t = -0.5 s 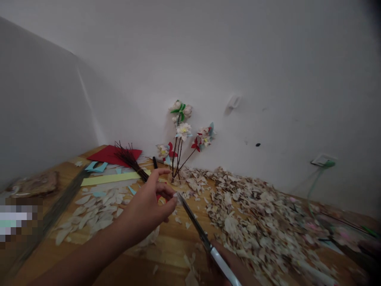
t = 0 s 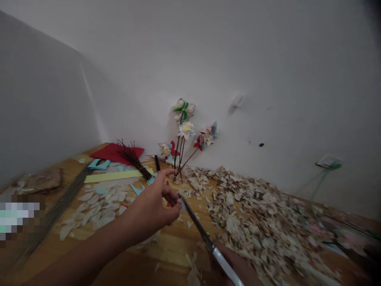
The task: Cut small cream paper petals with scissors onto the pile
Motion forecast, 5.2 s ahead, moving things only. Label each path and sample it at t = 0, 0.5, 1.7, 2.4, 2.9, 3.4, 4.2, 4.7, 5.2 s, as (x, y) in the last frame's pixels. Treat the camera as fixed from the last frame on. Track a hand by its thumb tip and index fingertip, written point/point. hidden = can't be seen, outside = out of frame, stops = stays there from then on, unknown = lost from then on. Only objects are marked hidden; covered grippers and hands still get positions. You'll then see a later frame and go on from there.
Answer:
large silver scissors: hidden (214, 247) (224, 226) (238, 223) (292, 240) (264, 237) (255, 244) (250, 228) (258, 236)
left hand: (180, 204)/(177, 173) (182, 206)/(179, 175) (150, 210)/(164, 200) (193, 246)/(187, 217) outside outside (193, 240)/(200, 229) (200, 275)/(198, 235) (210, 277)/(218, 244)

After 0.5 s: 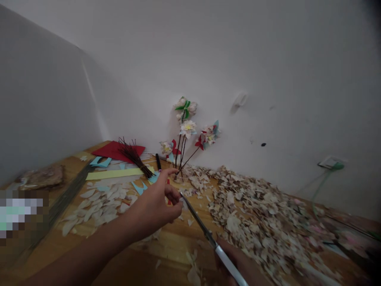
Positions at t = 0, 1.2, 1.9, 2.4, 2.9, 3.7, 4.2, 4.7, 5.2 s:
large silver scissors: (214, 244) (224, 224) (239, 221) (293, 239) (265, 235) (255, 242) (251, 227) (258, 234) (243, 236)
left hand: (183, 204)/(180, 173) (152, 207)/(166, 197) (194, 243)/(188, 215) outside outside (194, 237)/(200, 226) (200, 272)/(198, 232) (210, 273)/(218, 242) outside/(226, 278)
right hand: (221, 275)/(208, 255) (223, 234)/(229, 238) (235, 224)/(243, 233) (288, 241)/(296, 252) (268, 242)/(271, 250) (271, 259)/(270, 262) (254, 239)/(251, 239) (260, 243)/(255, 242) (247, 250)/(248, 249)

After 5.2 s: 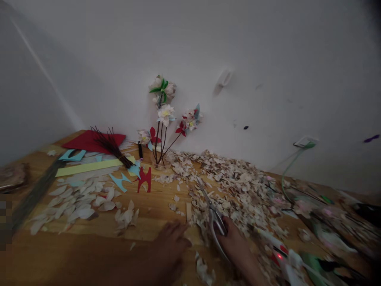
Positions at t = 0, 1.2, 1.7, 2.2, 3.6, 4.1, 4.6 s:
large silver scissors: (213, 214) (198, 195) (179, 189) (179, 187) (184, 185) (179, 186) (182, 183)
small cream petal piece: hidden (180, 215) (167, 214) (167, 212) (165, 211) (164, 207) (164, 207)
left hand: (178, 265)/(192, 250) (181, 217)/(172, 208) (171, 221)/(165, 199) (169, 220)/(164, 195) (160, 213)/(156, 191) (159, 207)/(153, 193) (158, 205)/(154, 193)
right hand: (214, 226)/(216, 224) (184, 213)/(192, 207) (167, 203)/(178, 199) (165, 199)/(175, 198) (169, 201)/(176, 197) (164, 207)/(173, 200) (168, 203)/(172, 197)

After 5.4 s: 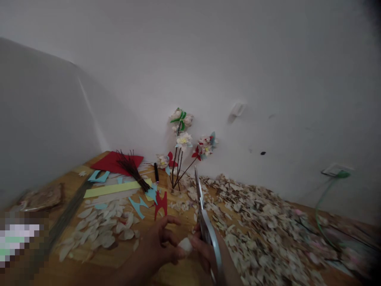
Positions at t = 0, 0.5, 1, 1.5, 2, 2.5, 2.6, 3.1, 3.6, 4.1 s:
small cream petal piece: (185, 245) (186, 246) (187, 252) (186, 249) (189, 249) (188, 251) (188, 252) (186, 257) (186, 252) (187, 258)
left hand: (185, 255)/(178, 226) (185, 250)/(184, 227) (189, 256)/(178, 232) (186, 252)/(177, 229) (188, 247)/(179, 231) (185, 255)/(176, 235) (185, 257)/(176, 236) (184, 258)/(180, 238) (184, 247)/(177, 224) (185, 242)/(180, 226)

